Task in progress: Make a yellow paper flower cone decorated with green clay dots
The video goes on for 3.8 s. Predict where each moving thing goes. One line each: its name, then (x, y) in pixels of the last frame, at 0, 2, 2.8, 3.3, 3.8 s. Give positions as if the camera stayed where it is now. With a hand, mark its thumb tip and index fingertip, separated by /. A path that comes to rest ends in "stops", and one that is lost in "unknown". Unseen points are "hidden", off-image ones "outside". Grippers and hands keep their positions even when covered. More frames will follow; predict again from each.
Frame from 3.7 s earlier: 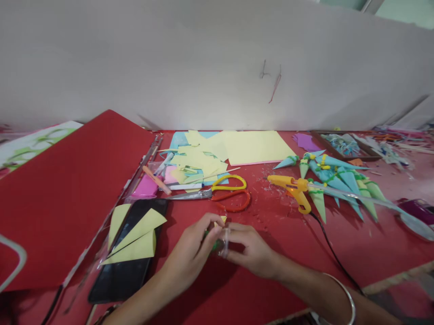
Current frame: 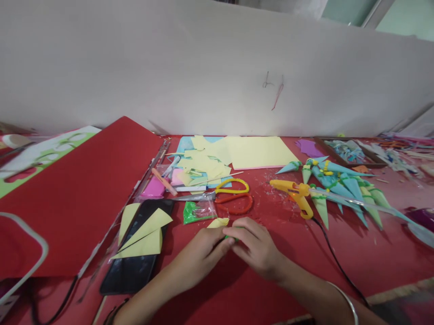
larger lump of green clay: (229, 237) hidden hidden (204, 274) (211, 282)
right hand: (232, 242)/(222, 234) (181, 316)/(183, 245) (178, 315)/(172, 251) outside/(163, 264) (188, 297)/(175, 248)

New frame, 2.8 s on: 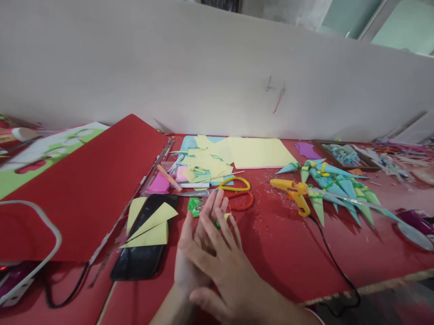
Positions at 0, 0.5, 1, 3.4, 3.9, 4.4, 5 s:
larger lump of green clay: hidden (210, 260) (216, 266) (225, 256) (233, 254) (241, 230) (252, 221)
small green clay ball: hidden hidden hidden hidden (215, 232) (200, 221) (224, 245)
left hand: (193, 212)/(216, 194) (202, 220)/(209, 201) (209, 224)/(213, 204) (222, 237)/(227, 217) (213, 227)/(219, 212) (206, 220)/(211, 212) (228, 247)/(232, 245)
right hand: (187, 295)/(181, 237) (182, 313)/(174, 248) (196, 278)/(185, 234) (214, 254)/(210, 218) (227, 257)/(218, 245) (239, 235)/(233, 225) (250, 226)/(244, 211)

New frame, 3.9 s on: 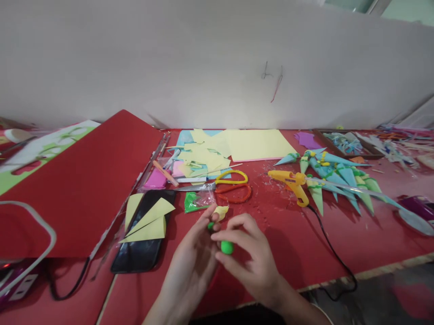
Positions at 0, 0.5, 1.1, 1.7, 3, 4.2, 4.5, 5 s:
yellow paper cone: (218, 215) (218, 215) (218, 215) (218, 215) (214, 211) (217, 214) (203, 202) (205, 202)
larger lump of green clay: (227, 246) (236, 222) (249, 214) (247, 212) (247, 212) (247, 212) (240, 212) (226, 211)
small green clay ball: (211, 226) (194, 215) (220, 238) (235, 235) (237, 197) (231, 206) (216, 188) (204, 185)
left hand: (208, 221)/(214, 206) (200, 214)/(205, 206) (224, 240)/(228, 238) (223, 237)/(231, 233) (220, 218)/(219, 203) (221, 220)/(220, 207) (214, 207)/(212, 204) (218, 204)/(225, 212)
right hand: (221, 250)/(212, 238) (235, 228)/(228, 219) (248, 219)/(241, 204) (233, 239)/(228, 233) (238, 201)/(233, 196) (233, 210)/(225, 202) (243, 213)/(240, 202) (231, 216)/(227, 207)

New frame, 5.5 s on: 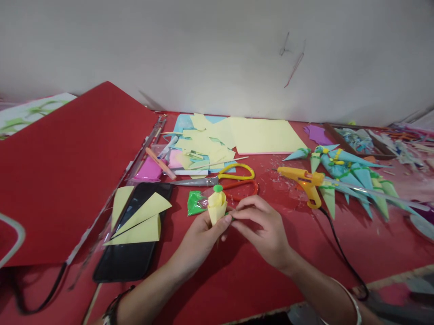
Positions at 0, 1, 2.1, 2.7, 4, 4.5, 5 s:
yellow paper cone: (217, 209) (220, 212) (228, 217) (229, 217) (229, 217) (228, 219) (224, 213)
larger lump of green clay: (231, 218) (238, 219) (241, 227) hidden (242, 227) (240, 224) (239, 221)
small green clay ball: (218, 189) (221, 188) (233, 194) (233, 194) (234, 194) (235, 198) (228, 190)
left hand: (234, 213)/(229, 228) (238, 217)/(239, 220) (246, 225)/(247, 244) (249, 226)/(243, 249) (247, 229)/(243, 244) (242, 227)/(242, 235) (240, 222)/(238, 238)
right hand: (235, 222)/(229, 219) (252, 204)/(250, 204) (241, 218)/(233, 215) (238, 221)/(234, 219) (242, 219)/(238, 216) (237, 221)/(237, 219) (244, 218)/(239, 209)

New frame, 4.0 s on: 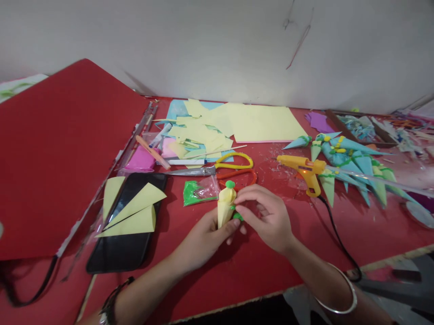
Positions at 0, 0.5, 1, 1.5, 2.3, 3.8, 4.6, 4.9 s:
yellow paper cone: (224, 208) (224, 209) (220, 204) (211, 198) (211, 199) (221, 204) stops
larger lump of green clay: (238, 217) (237, 214) (235, 211) (228, 205) (224, 206) (235, 213) (235, 217) (235, 217)
small green clay ball: (230, 184) (231, 188) (224, 180) (211, 171) (210, 174) (226, 181) stops
left hand: (243, 219)/(240, 234) (238, 217)/(239, 225) (236, 213)/(234, 228) (231, 206)/(229, 216) (230, 207)/(236, 205) (240, 215)/(229, 222) (242, 218)/(226, 225) (242, 219)/(225, 228)
right hand: (238, 209)/(234, 206) (233, 211)/(233, 209) (241, 208)/(235, 199) (237, 207)/(230, 203) (250, 191)/(246, 188) (242, 201)/(236, 197) (234, 208)/(225, 203) (233, 208)/(227, 204)

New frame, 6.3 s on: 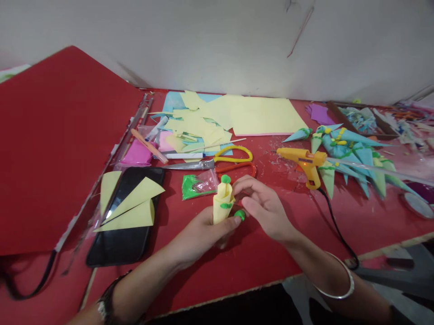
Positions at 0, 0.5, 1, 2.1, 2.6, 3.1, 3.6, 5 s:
yellow paper cone: (222, 204) (210, 194) (209, 195) (220, 200) (222, 203) (222, 204) (223, 205) (207, 196)
larger lump of green clay: (239, 216) (228, 200) (230, 206) (238, 219) (241, 221) (240, 223) (242, 225) (221, 201)
small green clay ball: (226, 180) (208, 168) (205, 171) (222, 175) (225, 176) (225, 177) (226, 178) (206, 173)
left hand: (244, 216)/(228, 230) (232, 200)/(221, 214) (232, 203)/(234, 213) (237, 216)/(241, 216) (242, 219)/(229, 224) (243, 221)/(230, 224) (245, 225)/(232, 225) (227, 201)/(224, 209)
right hand: (241, 198)/(235, 197) (234, 203)/(227, 200) (259, 177)/(252, 179) (244, 190)/(240, 185) (234, 204)/(230, 201) (235, 205)/(231, 203) (235, 204)/(233, 192) (229, 201)/(224, 199)

